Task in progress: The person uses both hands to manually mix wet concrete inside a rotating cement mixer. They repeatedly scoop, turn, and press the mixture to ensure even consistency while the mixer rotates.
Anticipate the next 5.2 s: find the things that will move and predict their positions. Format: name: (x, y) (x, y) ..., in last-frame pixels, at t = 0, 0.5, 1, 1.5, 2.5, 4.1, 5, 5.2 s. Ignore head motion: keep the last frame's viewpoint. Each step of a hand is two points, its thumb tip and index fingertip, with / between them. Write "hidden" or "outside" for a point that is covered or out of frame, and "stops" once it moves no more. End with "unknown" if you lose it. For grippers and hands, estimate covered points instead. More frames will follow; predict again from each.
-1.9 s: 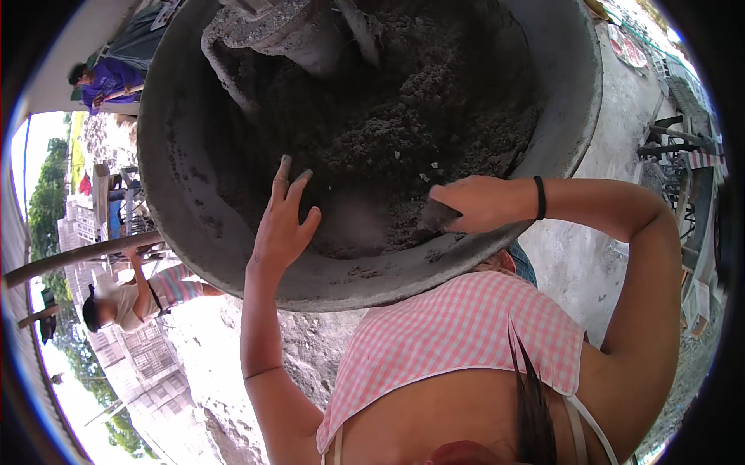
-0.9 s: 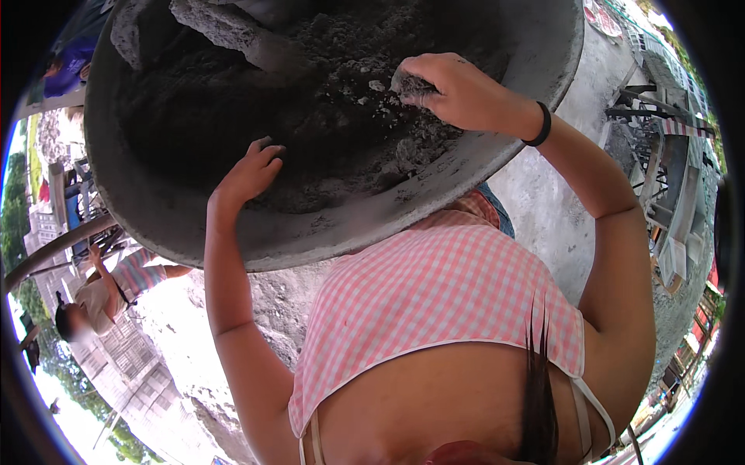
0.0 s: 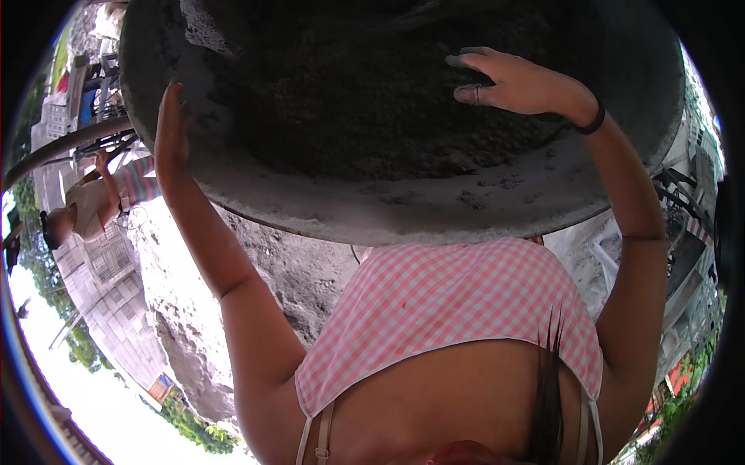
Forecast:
left hand: (171, 94)/(175, 81) (237, 86)/(230, 74) (273, 75)/(276, 69) (312, 91)/(307, 99) (293, 56)/(305, 67) (487, 125)/(493, 98) (123, 95)/(143, 60) (141, 75)/(165, 36)
right hand: (461, 96)/(456, 54) (471, 67)/(495, 65) (571, 133)/(559, 111) (421, 42)/(428, 16) (494, 71)/(510, 64) (488, 83)/(469, 105) unknown

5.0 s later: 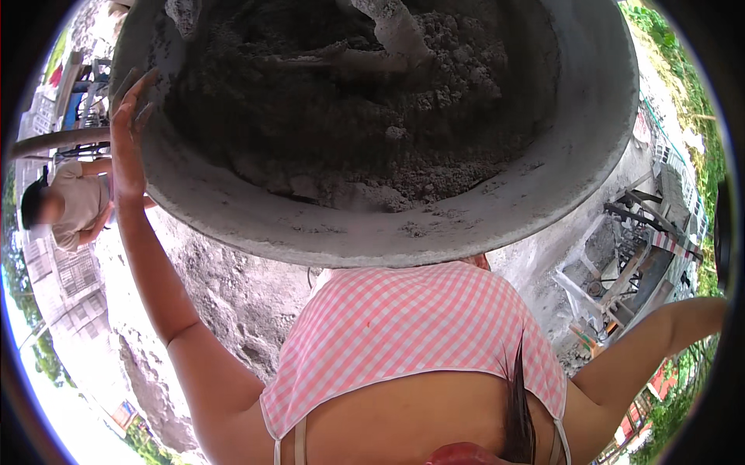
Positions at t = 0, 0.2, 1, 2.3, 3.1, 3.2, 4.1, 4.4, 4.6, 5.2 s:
left hand: (123, 101)/(142, 72) (142, 87)/(165, 54) (125, 100)/(166, 67) (344, 89)/(335, 81) (337, 87)/(333, 86) (325, 72)/(322, 68) (372, 159)/(366, 169) (307, 102)/(298, 86) (317, 139)/(307, 128) (261, 137)/(257, 130)

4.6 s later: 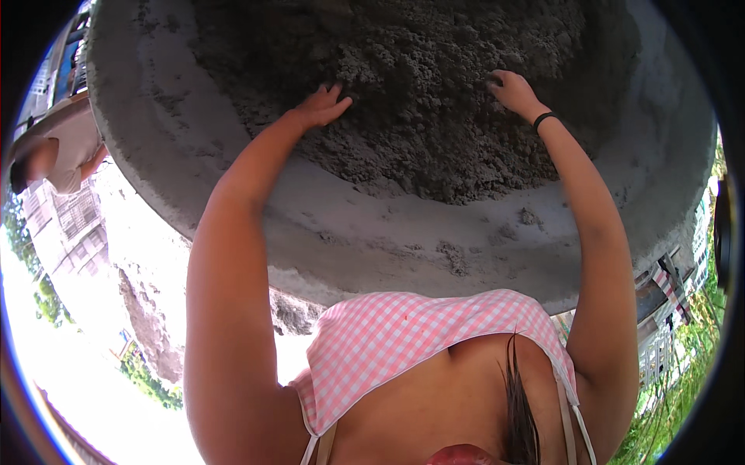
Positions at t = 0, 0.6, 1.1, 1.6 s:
left hand: (348, 102)/(336, 83) (281, 100)/(276, 87) (202, 91)/(215, 71) (172, 105)/(182, 90)
right hand: (488, 87)/(493, 75) (458, 181)/(468, 150) (465, 193)/(461, 180) (487, 178)/(489, 162)

